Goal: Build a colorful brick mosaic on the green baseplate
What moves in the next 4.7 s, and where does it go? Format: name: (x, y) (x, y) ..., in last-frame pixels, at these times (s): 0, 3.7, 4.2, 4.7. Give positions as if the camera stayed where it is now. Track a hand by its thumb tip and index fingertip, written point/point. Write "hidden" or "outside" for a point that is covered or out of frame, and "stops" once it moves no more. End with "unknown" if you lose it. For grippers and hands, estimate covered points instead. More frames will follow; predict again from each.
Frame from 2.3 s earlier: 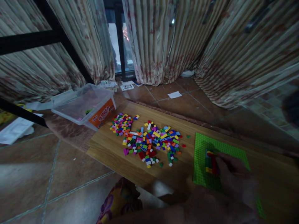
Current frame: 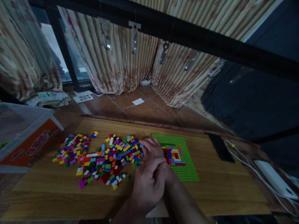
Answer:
left hand: (163, 166)/(168, 164) (168, 168)/(172, 163) (167, 167)/(170, 162) (170, 173)/(174, 168)

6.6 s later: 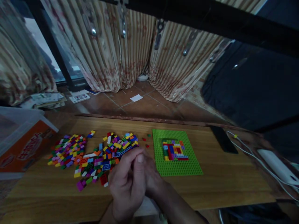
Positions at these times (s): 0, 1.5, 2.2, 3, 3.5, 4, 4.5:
left hand: (141, 161)/(144, 150) (165, 151)/(165, 145) (166, 152)/(165, 145) (131, 165)/(133, 162) (127, 156)/(130, 155) (110, 140)/(117, 137) (109, 140)/(112, 138)

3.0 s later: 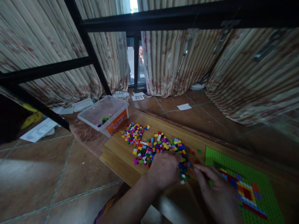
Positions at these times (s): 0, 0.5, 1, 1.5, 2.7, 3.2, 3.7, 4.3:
small red brick: hidden hidden hidden hidden (203, 161) (213, 168) (222, 175) (228, 178)
left hand: (178, 167)/(180, 166) (176, 157)/(178, 157) (161, 136)/(166, 136) (161, 136)/(163, 135) (197, 162)/(204, 161) (197, 157)/(201, 155) (220, 176)/(226, 178) (223, 178)/(231, 180)
right hand: (198, 171)/(193, 169) (194, 169)/(190, 167) (199, 168)/(193, 167) (205, 170)/(198, 168) (205, 167)/(200, 165) (194, 172)/(187, 169) (262, 177)/(253, 173) (278, 184)/(266, 180)

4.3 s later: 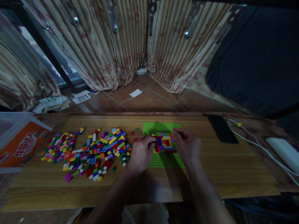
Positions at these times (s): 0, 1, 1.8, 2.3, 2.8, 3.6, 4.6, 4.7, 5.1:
small dark brick: hidden hidden hidden hidden hidden hidden (128, 136) (137, 136) (143, 140)
left hand: (152, 144)/(156, 143) (150, 145)/(153, 137) (142, 140)/(144, 133) (149, 147)/(155, 146) (152, 165)/(156, 164) (155, 167)/(158, 171) (125, 142)/(129, 137) (129, 140)/(132, 136) (142, 141)/(144, 139)
right hand: (174, 131)/(172, 131) (156, 140)/(161, 132) (190, 130)/(186, 129) (162, 131)/(161, 131) unknown

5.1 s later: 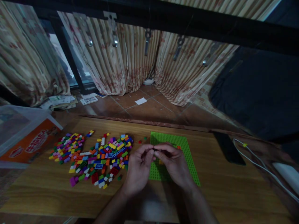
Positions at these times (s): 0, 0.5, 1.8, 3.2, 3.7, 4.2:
small dark brick: (155, 150) (161, 154) hidden hidden hidden hidden
left hand: (154, 151)/(155, 149) (159, 155)/(161, 155) (160, 156)/(162, 158) (157, 157)/(163, 157) (164, 173)/(169, 170) (129, 157)/(134, 153)
right hand: (156, 153)/(153, 149) (184, 141)/(181, 142) (163, 151)/(175, 142) (162, 153)/(177, 142) unknown

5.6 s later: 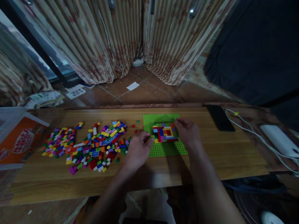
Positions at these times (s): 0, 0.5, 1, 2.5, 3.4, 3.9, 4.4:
left hand: (153, 139)/(153, 139) (156, 138)/(156, 140) (154, 138)/(156, 138) (157, 141)/(155, 135) (142, 127)/(142, 126) (132, 124)/(134, 123) (124, 126)/(128, 125)
right hand: (175, 121)/(175, 120) (174, 125)/(176, 123) (174, 126)/(175, 123) (176, 122)/(174, 123) (180, 118)/(177, 117) (151, 121)/(154, 125) (150, 123)/(153, 125)

